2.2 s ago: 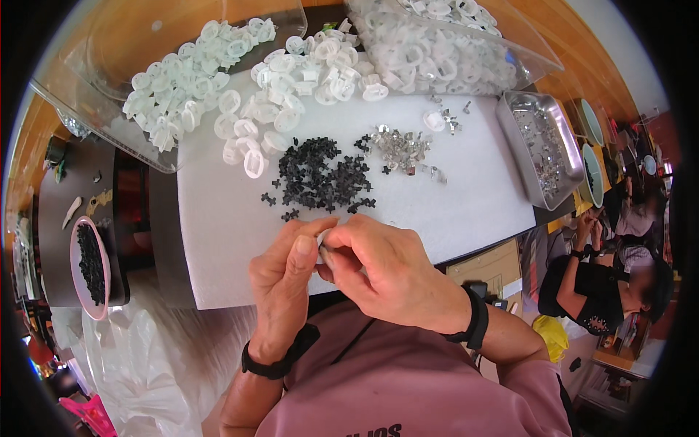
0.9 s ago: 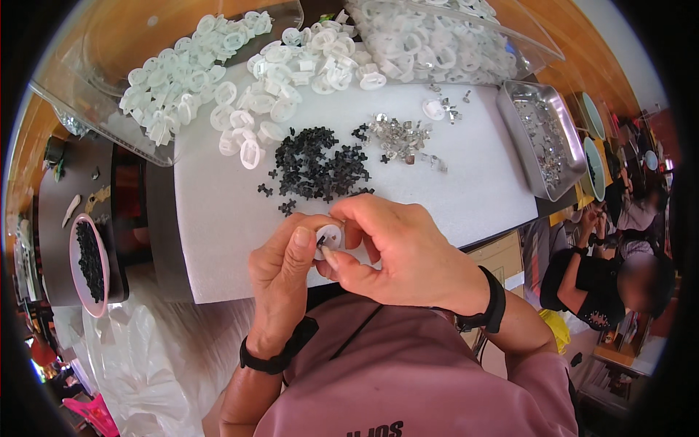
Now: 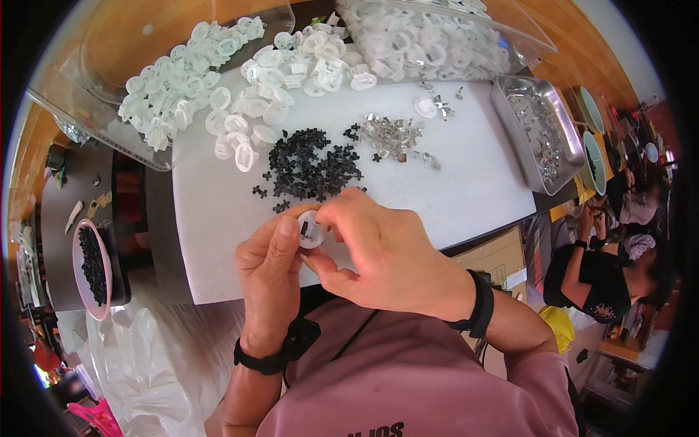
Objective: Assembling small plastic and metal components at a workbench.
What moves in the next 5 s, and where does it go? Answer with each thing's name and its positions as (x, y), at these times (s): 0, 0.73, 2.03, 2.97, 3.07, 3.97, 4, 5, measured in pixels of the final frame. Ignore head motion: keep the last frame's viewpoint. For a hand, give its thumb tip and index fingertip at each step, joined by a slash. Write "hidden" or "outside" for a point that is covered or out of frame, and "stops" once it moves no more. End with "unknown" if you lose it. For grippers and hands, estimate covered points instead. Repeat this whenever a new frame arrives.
white round plastic housing: (311, 229) (306, 219) (309, 242) (318, 237) (319, 238) (458, 135) (473, 99) hidden
left hand: (283, 218)/(315, 209) (291, 215)/(310, 206) (280, 219)/(320, 223) (292, 221)/(323, 222) (293, 226)/(321, 224) (291, 232)/(307, 208) (295, 233)/(311, 211) (271, 249)/(293, 237)
right hand: (324, 251)/(330, 220) (317, 239)/(313, 221) (316, 242)/(333, 232) (321, 246)/(330, 229) (322, 246)/(331, 229) (448, 162)/(467, 129) (465, 127)/(483, 100) (384, 146)/(382, 139)

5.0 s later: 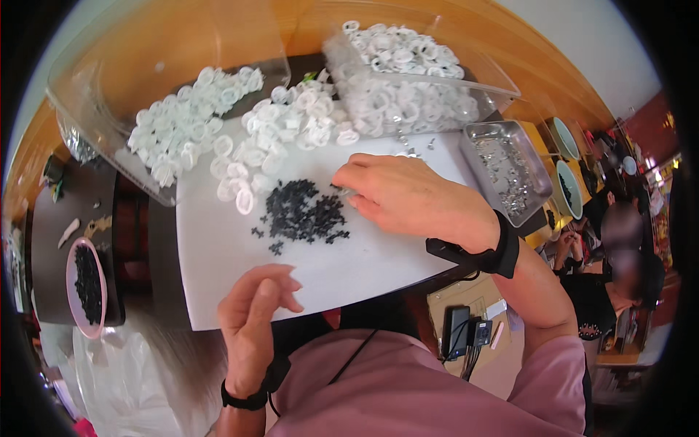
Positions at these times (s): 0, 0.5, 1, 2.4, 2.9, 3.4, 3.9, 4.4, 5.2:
white round plastic housing: hidden hidden (281, 160) (319, 259) (347, 284) (340, 270) (339, 274) (337, 271) (334, 266)
small silver metal clip: (407, 209) (407, 209) (407, 209) (407, 209) (407, 209) (410, 211) (412, 211) (416, 210) (343, 271)
left hand: (267, 282)/(285, 273) (202, 248)/(234, 239) (251, 239)/(273, 225) (292, 252)/(313, 246) (333, 266)/(346, 270) (327, 262)/(340, 266) (330, 263)/(340, 270) (325, 260)/(338, 266) (316, 254)/(337, 258)
right hand: (362, 195)/(361, 190) (286, 172)/(270, 166) (296, 154)/(303, 154) (347, 289)/(340, 262) (348, 309)/(345, 264) (419, 231)/(418, 213) (422, 219)/(420, 209) (433, 214)/(434, 207) (359, 273)/(354, 267)

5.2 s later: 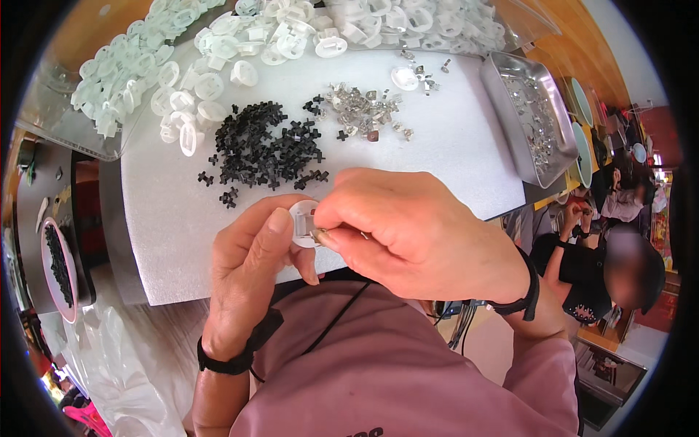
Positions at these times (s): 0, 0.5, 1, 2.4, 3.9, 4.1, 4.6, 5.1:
white round plastic housing: (307, 223) (309, 227) (309, 221) (308, 216) (310, 224) (311, 229) (312, 234) (305, 243)
small silver metal clip: (317, 233) (307, 230) (305, 223) hidden (307, 226) (307, 231) (307, 236) (305, 245)
left hand: (278, 208)/(313, 209) (284, 215)/(316, 210) (280, 210)/(313, 207) (310, 233)/(305, 195) (286, 228)/(310, 201) (287, 232)/(312, 208) (287, 232)/(318, 212) (277, 236)/(314, 230)
right hand: (341, 235)/(333, 228) (336, 238)/(336, 230) (354, 251)/(316, 220) (330, 231)/(330, 225) (311, 230)/(334, 225) (313, 237)/(331, 228) (318, 244)/(327, 228) (406, 149)/(386, 129)

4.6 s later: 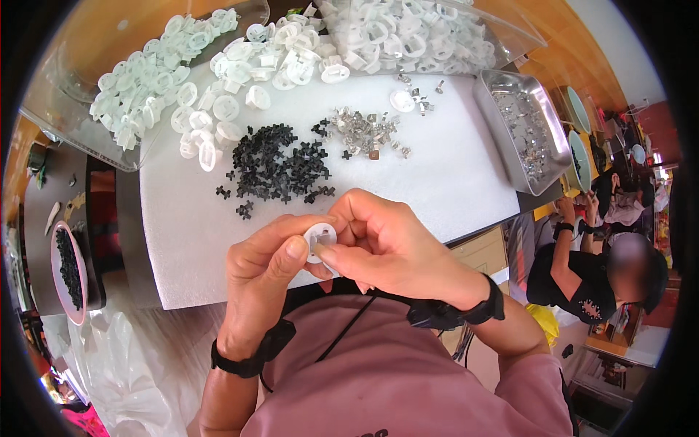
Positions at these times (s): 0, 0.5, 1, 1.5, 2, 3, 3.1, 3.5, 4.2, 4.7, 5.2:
white round plastic housing: (320, 241) (314, 249) (312, 252) (305, 245) (301, 239) (299, 242) (300, 243) (299, 241) (302, 228) (305, 224) (309, 232)
small silver metal clip: (316, 244) (314, 251) (311, 254) (303, 247) (300, 240) (297, 241) (298, 243) (298, 242) (301, 231) (303, 227) (306, 234)
small black cross-shaped piece: (346, 155) (346, 155) (346, 155) (346, 170) (345, 187) (329, 216) (326, 216) (315, 217) (295, 218) (301, 218) (306, 218)
left hand: (298, 239)/(325, 223) (289, 241)/(322, 239) (291, 246)/(321, 240) (276, 232)/(316, 233) (269, 219)/(313, 225) (269, 210)/(313, 228) (271, 208)/(313, 228) (271, 197)/(302, 238) (270, 193)/(296, 242) (278, 189)/(301, 236) (284, 196)/(308, 233)
right hand: (326, 251)/(333, 237) (403, 166)/(385, 148) (376, 161)/(372, 151) (363, 169)/(363, 161) (349, 178)/(360, 196) (347, 217)/(353, 212) (333, 227)/(342, 224) (314, 224)/(319, 220) (313, 210)/(316, 209) (323, 209)/(320, 210) (323, 212)/(320, 211)

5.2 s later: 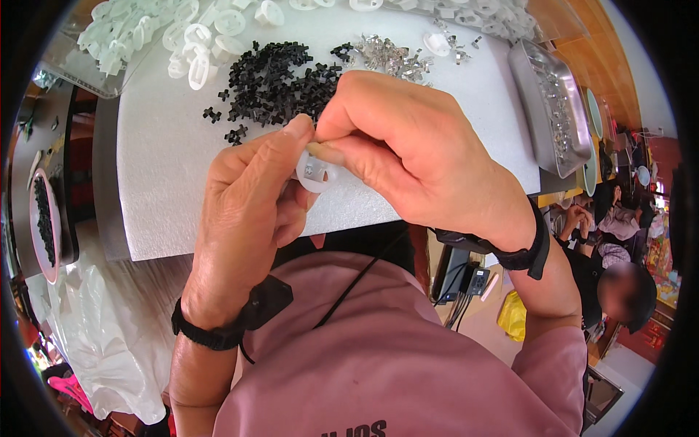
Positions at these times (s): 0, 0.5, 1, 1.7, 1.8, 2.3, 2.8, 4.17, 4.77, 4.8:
white round plastic housing: (318, 168) (323, 169) (330, 180) (319, 188) (320, 189) (316, 185) (323, 181) (320, 165) (324, 183) (324, 184)
small silver metal clip: (313, 170) (321, 173) (320, 182) (318, 193) (319, 195) (313, 188) hidden hidden hidden hidden
small black cross-shaped piece: (318, 149) (324, 151) (335, 169) (323, 170) (321, 170) (312, 171) (316, 176) (315, 168) (316, 182) (316, 183)
left hand: (292, 118)/(317, 170) (301, 118)/(323, 175) (312, 133)/(347, 170) (303, 144)/(329, 184) (304, 142)/(330, 186) (295, 141)/(339, 172) (295, 151)/(337, 163) (298, 154)/(329, 139) (299, 175)/(333, 161) (299, 175)/(332, 161)
right hand: (339, 145)/(339, 139) (356, 156)/(362, 153) (352, 181)/(372, 175) (325, 173)/(338, 147) (324, 174)/(332, 149) (328, 171)/(340, 149) (332, 185)/(328, 177) (332, 183)/(328, 154) (334, 199)/(339, 145) (334, 199)/(339, 146)

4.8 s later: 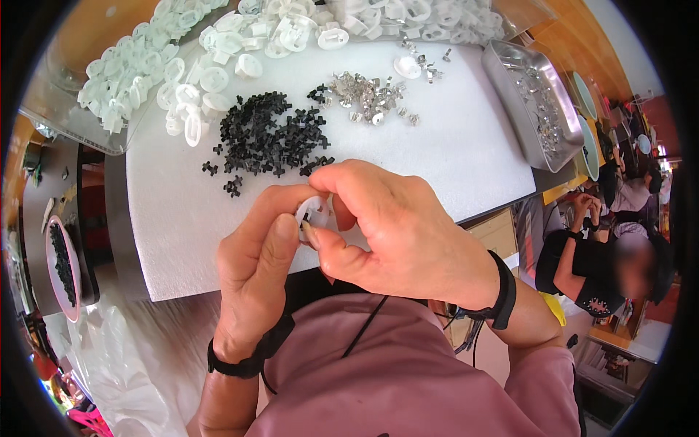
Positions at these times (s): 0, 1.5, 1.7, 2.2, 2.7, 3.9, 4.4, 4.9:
white round plastic housing: (312, 220) (306, 215) (305, 213) (303, 211) (305, 214) (309, 216) (303, 212) (299, 202)
small black cross-shaped piece: (305, 220) (297, 214) (297, 212) (295, 210) (297, 211) (299, 214) (295, 211) (291, 202)
left hand: (287, 215)/(318, 197) (273, 203)/(315, 191) (270, 200)/(315, 186) (267, 195)/(312, 184) (273, 199)/(310, 190) (274, 199)/(317, 191) (267, 198)/(307, 183) (262, 193)/(300, 172)
right hand: (326, 231)/(321, 183) (316, 228)/(316, 203) (316, 227)/(315, 205) (314, 225)/(317, 212) (316, 220)/(325, 209) (323, 235)/(316, 203) (314, 221)/(318, 198) (317, 224)/(313, 185)

